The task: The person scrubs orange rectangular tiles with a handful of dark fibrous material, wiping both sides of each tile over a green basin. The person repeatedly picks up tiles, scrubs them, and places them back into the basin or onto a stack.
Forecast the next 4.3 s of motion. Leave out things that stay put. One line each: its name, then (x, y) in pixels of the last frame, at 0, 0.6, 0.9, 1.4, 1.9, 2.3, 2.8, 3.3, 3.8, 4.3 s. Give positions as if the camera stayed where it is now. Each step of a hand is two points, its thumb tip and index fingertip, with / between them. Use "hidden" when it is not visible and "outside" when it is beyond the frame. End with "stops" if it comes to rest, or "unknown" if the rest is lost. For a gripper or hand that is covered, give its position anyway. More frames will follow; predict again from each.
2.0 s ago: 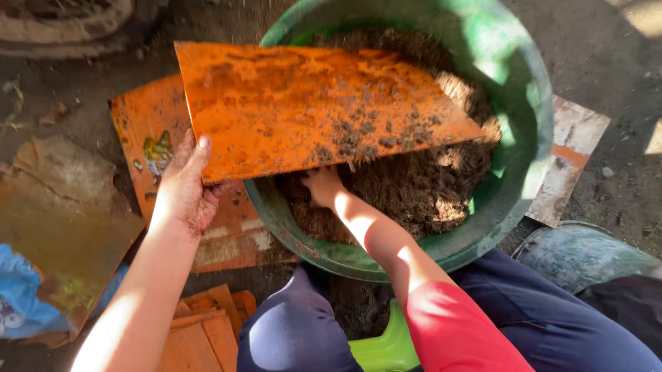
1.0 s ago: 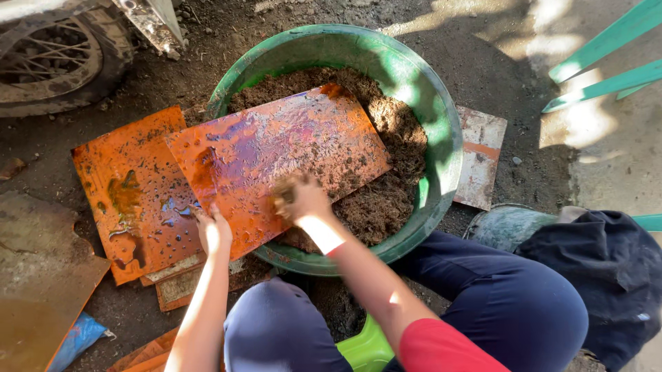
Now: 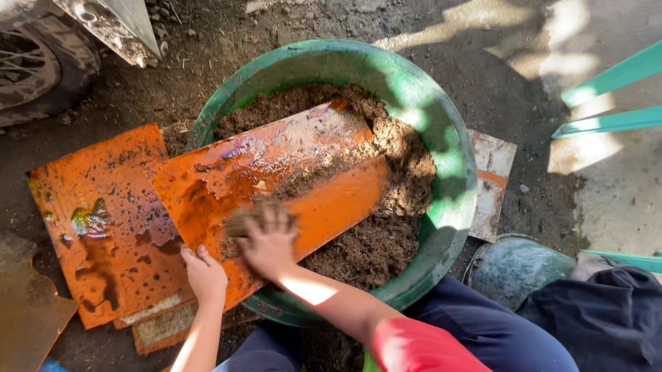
orange rectangular tile: (271, 196) (269, 204) (274, 200) (272, 205) (278, 200) (273, 208) (269, 208) (276, 200) (282, 196) (289, 190)
handful of dark brown fibre: (253, 223) (374, 147) (270, 195) (338, 127) (304, 170) (320, 161) (320, 161) (396, 164) (402, 176) (292, 202)
left hand: (201, 246)/(183, 241) (202, 253)/(180, 252) (203, 250)/(184, 248) (201, 255)/(181, 256) (205, 248)/(183, 245) (200, 254)/(177, 256) (195, 255)/(173, 254) (207, 243)/(184, 240) (214, 239)/(193, 236) (220, 232)/(203, 229)
right hand: (241, 236)/(239, 207) (352, 148)/(362, 135) (255, 210)/(255, 199) (330, 129)/(335, 111) (272, 195)/(278, 175) (254, 141)/(255, 119) (345, 127)/(351, 111) (386, 170)/(385, 156) (411, 193)/(404, 168) (301, 217)/(291, 187)

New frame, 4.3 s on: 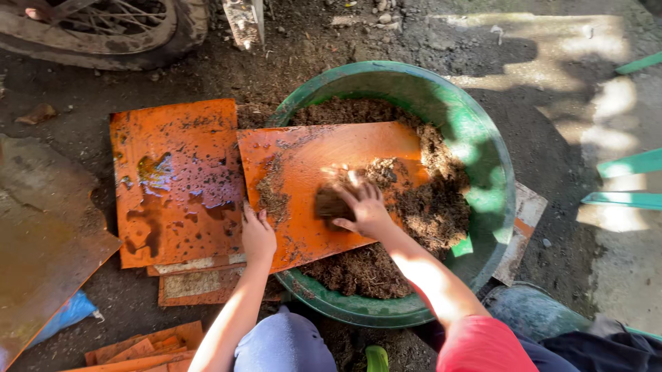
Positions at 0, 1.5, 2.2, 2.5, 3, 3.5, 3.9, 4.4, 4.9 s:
orange rectangular tile: (331, 190) (336, 192) (338, 190) (337, 191) (332, 191) (332, 189) (324, 185) (315, 191) (309, 196)
handful of dark brown fibre: (337, 200) (318, 136) (265, 213) (249, 132) (258, 235) (329, 238) (266, 248) (407, 206) (332, 177)
left hand: (261, 212)/(245, 205) (268, 218)/(247, 206) (252, 218)/(229, 201) (251, 219)/(229, 202) (212, 226)/(225, 203) (226, 212)/(242, 193) (245, 200)/(234, 192) (247, 210)/(229, 199) (243, 215)/(224, 200)
right hand: (339, 217)/(336, 187) (313, 137)/(318, 123) (270, 224)/(254, 220) (245, 136)/(233, 127) (266, 241)/(253, 238) (321, 246)/(314, 242) (268, 270)/(259, 263) (386, 210)/(394, 197) (319, 188)/(320, 167)

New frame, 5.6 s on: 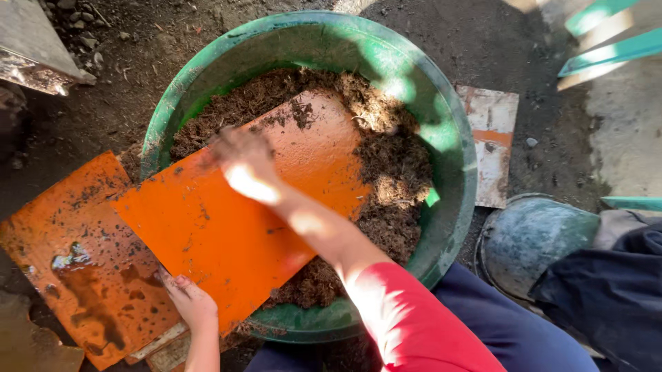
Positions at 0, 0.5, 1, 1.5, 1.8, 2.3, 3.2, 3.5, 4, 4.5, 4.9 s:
orange rectangular tile: (246, 209) (243, 206) (185, 245) (203, 230) (209, 222) (205, 224) (215, 210) (211, 211) (217, 207) (248, 191) (255, 196)
handful of dark brown fibre: (234, 147) (343, 126) (285, 117) (341, 160) (252, 239) (354, 174) (284, 224) (355, 161) (387, 182) (320, 211) (319, 178)
left hand: (178, 273)/(160, 262) (173, 276)/(161, 277) (98, 325)/(95, 328) (110, 311)/(107, 321) (116, 304)/(111, 311) (105, 304)/(102, 311) (128, 314)/(125, 320) (125, 317)/(126, 321) (130, 307)/(126, 309) (179, 267)/(173, 266) (185, 272)/(181, 274)
right hand: (218, 160)/(214, 143) (311, 143)/(327, 111) (270, 131)/(266, 114) (320, 163)/(328, 146) (230, 264)/(236, 229) (340, 181)/(338, 160) (280, 234)/(266, 210) (339, 167)/(341, 149) (376, 200)/(378, 170) (322, 237)/(307, 208) (300, 183)/(303, 171)

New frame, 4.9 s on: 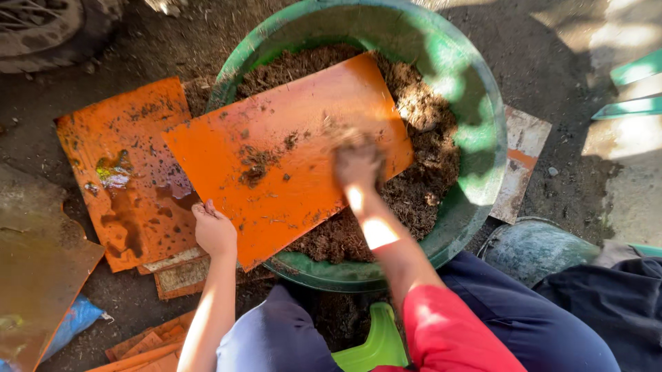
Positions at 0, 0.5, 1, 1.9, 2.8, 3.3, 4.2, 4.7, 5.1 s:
orange rectangular tile: (290, 157) (286, 160) (290, 163) (280, 162) (328, 18) (330, 64) (331, 129) (334, 106) (328, 117)
handful of dark brown fibre: (356, 153) (261, 182) (373, 93) (403, 128) hidden hidden hidden hidden hidden
left hand: (211, 207)/(207, 209) (209, 208)/(206, 210) (209, 211)/(208, 214) (201, 206)/(202, 217) outside unknown
right hand: (339, 153)/(342, 144) (254, 204)/(245, 182) (347, 90)/(352, 83) (379, 141)/(378, 132) (420, 120)/(424, 91) (464, 103)/(470, 73) (350, 229)/(351, 227) (295, 105)/(297, 100) (296, 141)/(297, 133)

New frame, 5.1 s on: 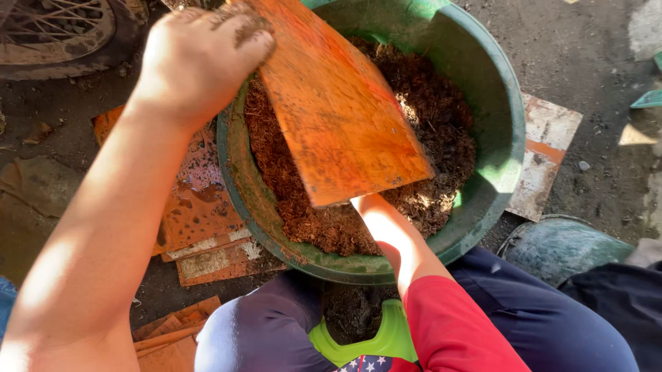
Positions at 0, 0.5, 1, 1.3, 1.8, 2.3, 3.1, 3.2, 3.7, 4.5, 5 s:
orange rectangular tile: (331, 103) (318, 127) (301, 156) (309, 156) (316, 161) (317, 162) (309, 175) (311, 172) (302, 170) (308, 166) (308, 170)
handful of dark brown fibre: hidden (364, 192) (415, 173) (298, 186) (373, 150) (304, 155) (377, 77) (313, 98) (414, 89) (340, 110) (306, 119)
left hand: (239, 54)/(256, 39) (224, 121)/(236, 101) (218, 174)/(225, 156) (195, 179)/(181, 174) (232, 205)/(219, 196) (231, 198)/(223, 187) (224, 204)/(215, 195) (223, 203)/(215, 196) (221, 203)/(212, 195) (222, 195)/(215, 187) (223, 203)/(214, 192)
right hand: (309, 134)/(311, 126) (368, 191)/(369, 177) (403, 188)/(413, 157) (298, 190)/(300, 168) (363, 159)/(361, 147) (295, 167)/(297, 147) (364, 87)/(367, 73) (312, 107)/(308, 96) (394, 87)/(400, 79) (331, 113)/(334, 103) (305, 124)/(306, 115)

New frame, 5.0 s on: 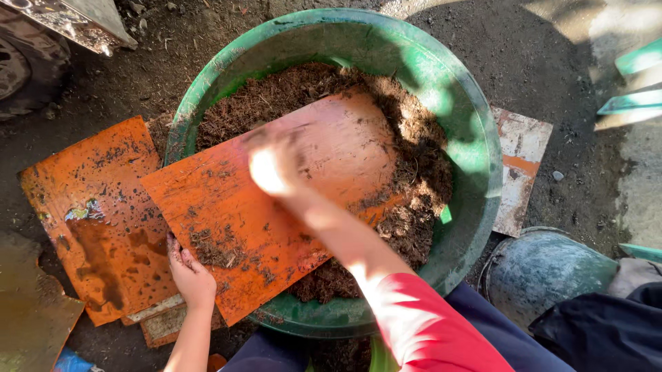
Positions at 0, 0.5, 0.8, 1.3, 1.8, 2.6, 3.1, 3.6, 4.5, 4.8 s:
orange rectangular tile: (277, 202) (285, 203) (297, 191) (298, 187) (295, 188) (285, 185) (277, 184) (281, 186) (289, 192) (287, 192)
handful of dark brown fibre: (269, 148) (341, 102) (221, 144) (233, 211) (215, 188) (305, 232) (300, 222) (339, 156) (250, 153) (370, 138)
left hand: (184, 251)/(174, 238) (189, 246)/(181, 234) (197, 237)/(191, 223) (207, 228)/(208, 215) (199, 228)/(208, 218) (199, 241)/(195, 225) (196, 249)/(189, 232) (199, 250)/(189, 237) (201, 255)/(192, 233) (202, 251)/(193, 230)
right hand: (269, 153)/(269, 143) (323, 115)/(324, 97) (209, 152)/(214, 137) (237, 225)/(217, 223) (205, 198)/(188, 193) (299, 241)/(297, 224) (294, 234)/(297, 204) (327, 163)/(322, 143) (247, 176)/(233, 157) (355, 147)/(366, 128)

